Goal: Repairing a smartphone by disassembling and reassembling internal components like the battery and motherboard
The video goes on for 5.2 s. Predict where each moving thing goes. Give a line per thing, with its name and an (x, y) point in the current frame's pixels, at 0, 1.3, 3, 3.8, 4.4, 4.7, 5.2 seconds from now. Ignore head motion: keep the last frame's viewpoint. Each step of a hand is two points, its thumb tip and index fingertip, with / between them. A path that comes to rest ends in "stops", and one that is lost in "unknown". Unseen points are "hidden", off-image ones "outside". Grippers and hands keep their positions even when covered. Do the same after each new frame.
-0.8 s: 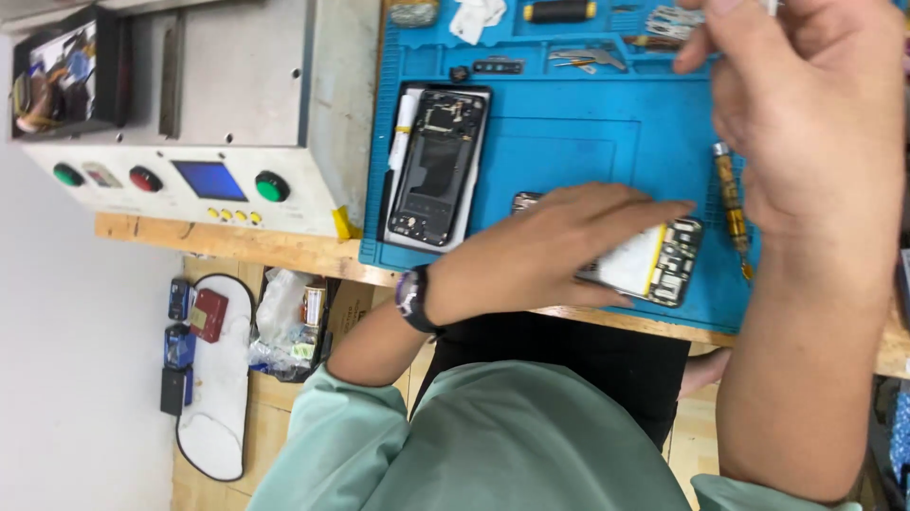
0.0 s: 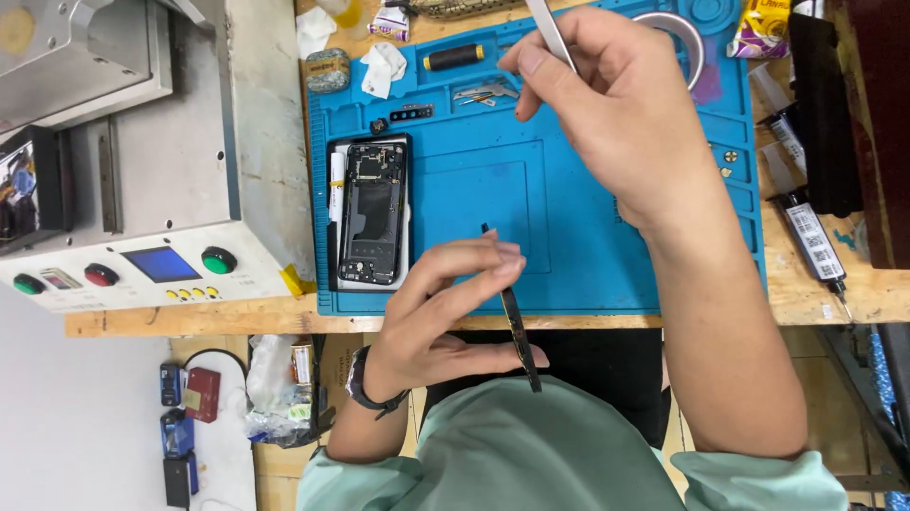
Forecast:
opened smartphone with white battery: (512, 309) (540, 262) (528, 260) stops
black phone back housing: (373, 213) (373, 213) (382, 205) (423, 224) (442, 225) (445, 227) (438, 231)
metal tweezers: (555, 43) (587, 12) (417, 223) (431, 212) (454, 206) (461, 200) (443, 207)
left hand: (540, 360)/(515, 267) (562, 305)/(590, 228) (278, 254)/(267, 280) (290, 265)/(284, 287) (292, 261)/(289, 285) (289, 262)/(288, 286) (290, 253)/(292, 279)
right hand: (523, 51)/(508, 66) (549, 23)/(539, 32) (404, 247)/(405, 218) (425, 244)/(424, 205) (449, 237)/(448, 198) (456, 235)/(458, 191) (442, 241)/(443, 204)

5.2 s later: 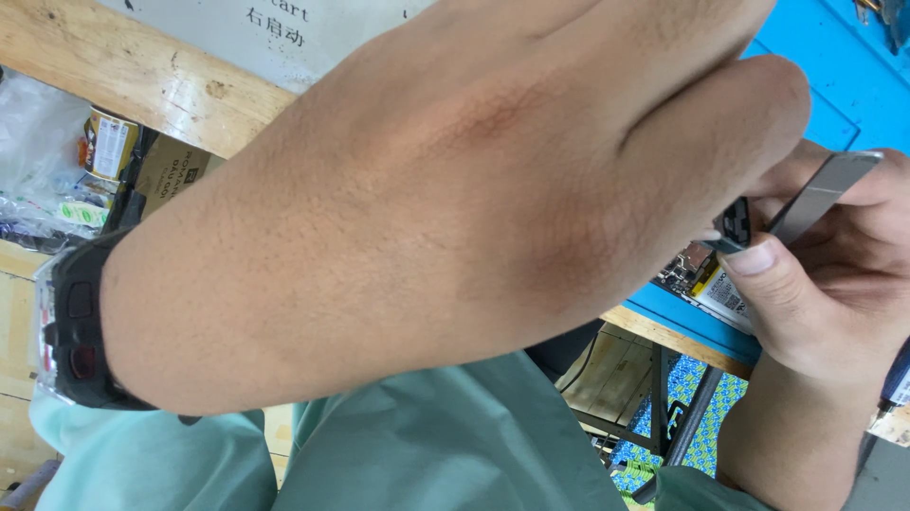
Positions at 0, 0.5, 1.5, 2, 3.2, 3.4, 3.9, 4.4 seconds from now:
opened smartphone with white battery: (725, 294) (725, 294) (725, 294) (746, 301) (742, 343) (744, 346) (732, 371) (674, 137)
black phone back housing: (732, 223) (632, 69) (629, 110) stops
metal tweezers: (808, 209) (861, 143) (876, 348) (864, 363) outside outside (882, 478) (879, 248)
left hand: (564, 133)/(526, 195) (537, 174)/(533, 193) (683, 337)/(709, 318) (748, 462)/(757, 422) (788, 437)/(779, 384) (791, 441)/(785, 390) (785, 484)/(776, 404) (561, 350)/(568, 278)
right hand: (743, 250)/(794, 197) (807, 165)/(783, 119) (766, 385)/(871, 406) (779, 383)/(902, 391) (789, 471)/outside (785, 475)/outside (749, 451)/(809, 498) (727, 236)/(771, 308)

